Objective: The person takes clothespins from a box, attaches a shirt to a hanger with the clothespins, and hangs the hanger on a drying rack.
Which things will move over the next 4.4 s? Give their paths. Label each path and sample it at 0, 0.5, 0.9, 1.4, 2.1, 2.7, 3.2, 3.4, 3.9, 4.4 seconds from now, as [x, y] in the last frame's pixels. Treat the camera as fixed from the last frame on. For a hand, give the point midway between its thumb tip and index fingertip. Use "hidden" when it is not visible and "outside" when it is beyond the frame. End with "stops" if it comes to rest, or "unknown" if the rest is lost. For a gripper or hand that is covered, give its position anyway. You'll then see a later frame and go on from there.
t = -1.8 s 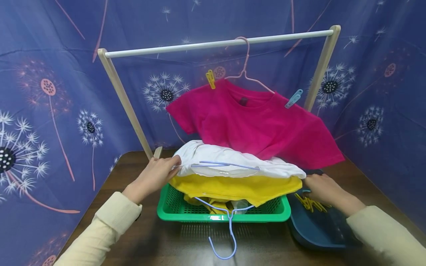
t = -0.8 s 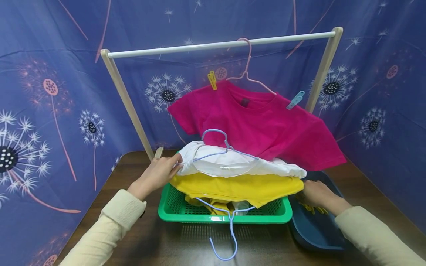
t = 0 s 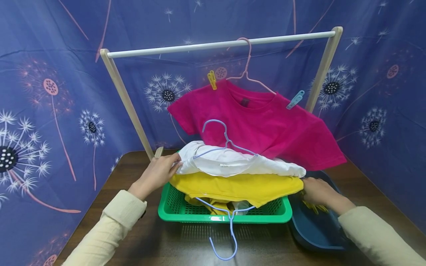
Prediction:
yellow clothespin: hidden hidden [307, 184] [309, 167] [297, 148] [280, 152] [277, 153] [278, 153] [274, 156] [273, 154]
right hand: [307, 198] [308, 194] [309, 188] [316, 171] [305, 149] [291, 153] [289, 152] [289, 152] [285, 154] [281, 154]

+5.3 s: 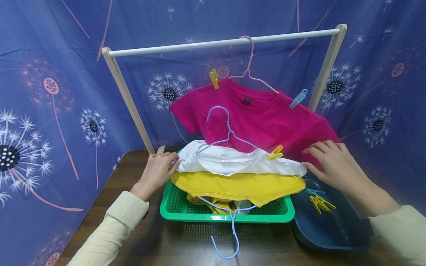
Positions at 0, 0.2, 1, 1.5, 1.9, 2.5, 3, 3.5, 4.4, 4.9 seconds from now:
yellow clothespin: [326, 202] [326, 202] [326, 202] [326, 202] [326, 202] [321, 201] [322, 202] [321, 201] [320, 196] [318, 187]
right hand: [310, 161] [312, 165] [320, 187] [323, 198] [327, 204] [332, 210] [333, 212] [331, 206] [325, 199] [323, 190]

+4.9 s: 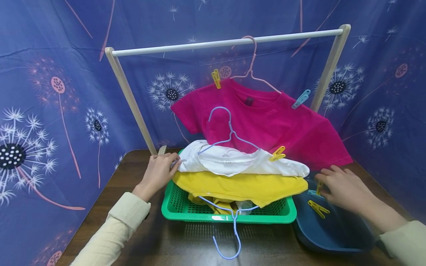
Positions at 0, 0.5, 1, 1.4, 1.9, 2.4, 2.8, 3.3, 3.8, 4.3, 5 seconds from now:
yellow clothespin: [319, 188] [319, 173] [310, 161] [293, 163] [270, 164] [247, 163] [231, 164] [212, 159] [194, 151] [189, 153] hidden
right hand: [325, 191] [325, 175] [314, 164] [295, 163] [274, 167] [250, 167] [234, 168] [214, 162] [197, 150] [192, 149] [192, 147]

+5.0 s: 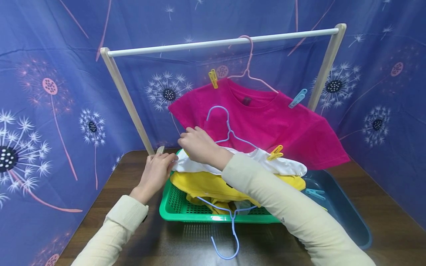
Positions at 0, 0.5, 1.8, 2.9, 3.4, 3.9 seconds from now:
right hand: [189, 148] [187, 152] [186, 153] [218, 153] [247, 152] [278, 144]

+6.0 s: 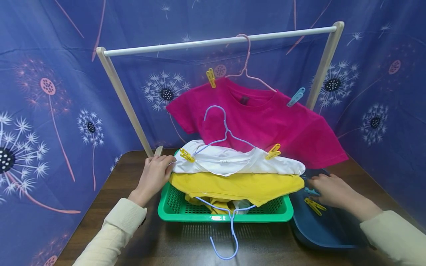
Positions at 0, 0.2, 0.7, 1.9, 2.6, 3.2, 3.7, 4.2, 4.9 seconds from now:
white T-shirt on a blue hanger: [234, 161] [234, 161] [234, 161] [234, 161] [236, 148] [234, 134] [231, 126] [229, 125] [229, 130]
yellow clothespin: [274, 151] [274, 151] [274, 151] [275, 151] [277, 128] [275, 105] [271, 88] [267, 85] [261, 96]
yellow clothespin: [187, 155] [187, 155] [187, 155] [187, 152] [182, 131] [179, 107] [174, 90] [173, 86] [175, 97]
left hand: [177, 165] [178, 165] [177, 165] [180, 160] [175, 139] [170, 115] [166, 96] [165, 92] [168, 104]
right hand: [314, 198] [317, 201] [318, 205] [305, 168] [310, 144] [309, 119] [306, 103] [302, 99] [293, 112]

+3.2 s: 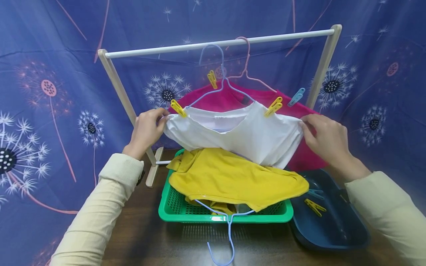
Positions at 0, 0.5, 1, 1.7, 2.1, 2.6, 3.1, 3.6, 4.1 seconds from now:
white T-shirt on a blue hanger: [233, 135] [230, 128] [228, 126] [228, 131] stops
yellow clothespin: [274, 107] [269, 90] [265, 87] [260, 98] stops
yellow clothespin: [178, 109] [174, 91] [173, 88] [174, 99] [182, 97] stops
left hand: [170, 116] [165, 98] [165, 93] [168, 105] [169, 110] [172, 130] [180, 155] [182, 174] [182, 185]
right hand: [307, 121] [303, 105] [300, 101] [291, 114] [292, 117] [303, 124] [318, 146] [319, 176] [318, 193]

